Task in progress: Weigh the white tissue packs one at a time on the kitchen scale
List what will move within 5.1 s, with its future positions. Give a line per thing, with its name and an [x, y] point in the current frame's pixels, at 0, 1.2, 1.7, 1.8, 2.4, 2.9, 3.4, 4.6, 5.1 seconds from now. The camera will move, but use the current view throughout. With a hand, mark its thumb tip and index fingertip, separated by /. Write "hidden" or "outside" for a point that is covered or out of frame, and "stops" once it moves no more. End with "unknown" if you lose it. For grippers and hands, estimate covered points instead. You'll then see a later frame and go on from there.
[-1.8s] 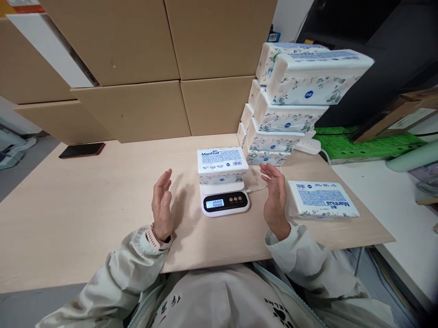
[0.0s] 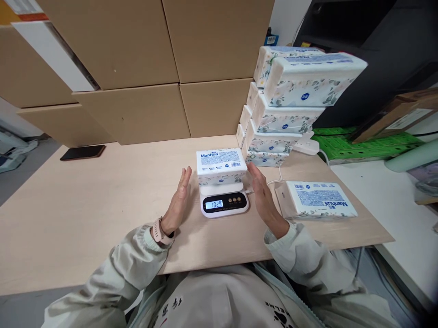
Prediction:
white tissue pack: [313, 80] [313, 80] [344, 59] [278, 110] [221, 166] stops

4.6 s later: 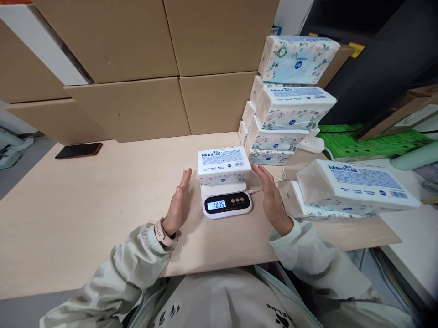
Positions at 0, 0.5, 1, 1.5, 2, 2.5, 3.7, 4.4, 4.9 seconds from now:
white tissue pack: [223, 165] [223, 165] [223, 166] [135, 208] [135, 155] [131, 148] stops
left hand: [177, 187]/[192, 171] [183, 181]/[197, 167] [192, 171]/[208, 158] [125, 215]/[111, 198] [143, 163]/[139, 149] [302, 183]/[292, 165] [181, 181]/[188, 164] [171, 183]/[185, 167] [171, 184]/[184, 168]
right hand: [264, 177]/[252, 165] [264, 176]/[252, 163] [253, 173]/[244, 160] [181, 250]/[176, 218] unknown

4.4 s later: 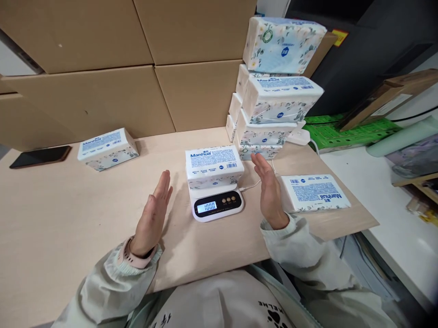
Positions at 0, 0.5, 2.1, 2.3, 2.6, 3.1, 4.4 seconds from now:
white tissue pack: [214, 167] [214, 167] [214, 167] [214, 167] [212, 168] [154, 149] [133, 152]
white tissue pack: [313, 193] [313, 193] [313, 193] [313, 193] [313, 193] [313, 193] [326, 195]
left hand: [152, 191]/[168, 171] [152, 193]/[167, 172] [161, 191]/[177, 170] [166, 189]/[178, 168] [176, 172]/[192, 156] [164, 155]/[137, 131] [327, 223]/[303, 183]
right hand: [268, 171]/[257, 153] [269, 171]/[257, 153] [271, 172]/[252, 157] [266, 172]/[249, 160] [244, 171]/[229, 162] [162, 141]/[167, 148] unknown

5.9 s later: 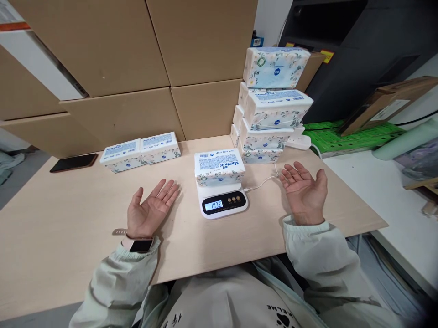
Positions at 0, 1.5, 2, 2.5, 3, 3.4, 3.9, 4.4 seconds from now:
white tissue pack: [219, 168] [149, 134] stops
white tissue pack: [278, 108] [278, 108] [278, 108] [276, 104] [216, 168] stops
left hand: [145, 186]/[165, 180] [157, 144]/[129, 122] [181, 127]/[169, 110] [246, 87]/[260, 89] [190, 181]/[199, 165] [162, 182]/[181, 173] [166, 182]/[183, 174] [170, 180]/[185, 172]
right hand: [324, 169]/[296, 164] [155, 129]/[160, 127] [335, 127]/[316, 120] [295, 122]/[297, 97] [241, 181]/[239, 159] [273, 166]/[253, 165] [270, 166]/[251, 170] [266, 167]/[247, 170]

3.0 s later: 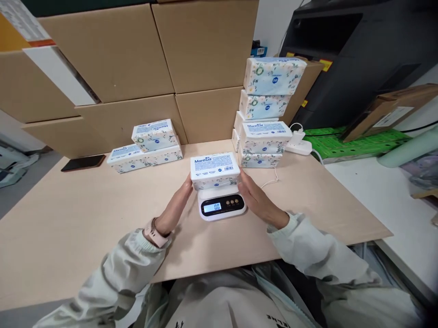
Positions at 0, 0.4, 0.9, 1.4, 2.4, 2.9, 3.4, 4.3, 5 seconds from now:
white tissue pack: [215, 170] [215, 171] [215, 171] [215, 171] [95, 146] [116, 141] stops
white tissue pack: [266, 138] [266, 138] [266, 138] [266, 138] [266, 138] [266, 138] [265, 137] [214, 169] [214, 169]
left hand: [189, 182]/[199, 168] [164, 182]/[182, 175] [167, 183]/[184, 176] [171, 180]/[186, 174] [81, 152]/[74, 152] [100, 139]/[103, 137] [238, 115]/[250, 125] unknown
right hand: [238, 184]/[238, 163] [270, 171]/[252, 169] [267, 170]/[250, 174] [263, 171]/[246, 174] [248, 174]/[239, 161] unknown

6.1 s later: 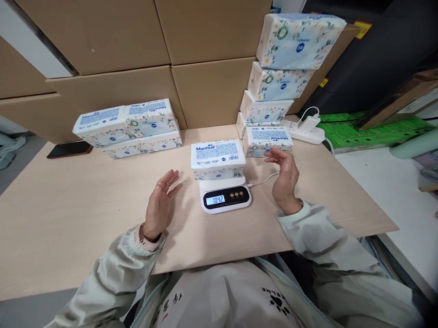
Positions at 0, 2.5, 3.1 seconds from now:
white tissue pack: [268, 140] [266, 141] [225, 158]
left hand: [158, 183]/[173, 171] [258, 118]/[263, 126] [190, 151]/[207, 146]
right hand: [289, 158]/[270, 150] [296, 130]/[283, 138] [261, 158]/[238, 150]

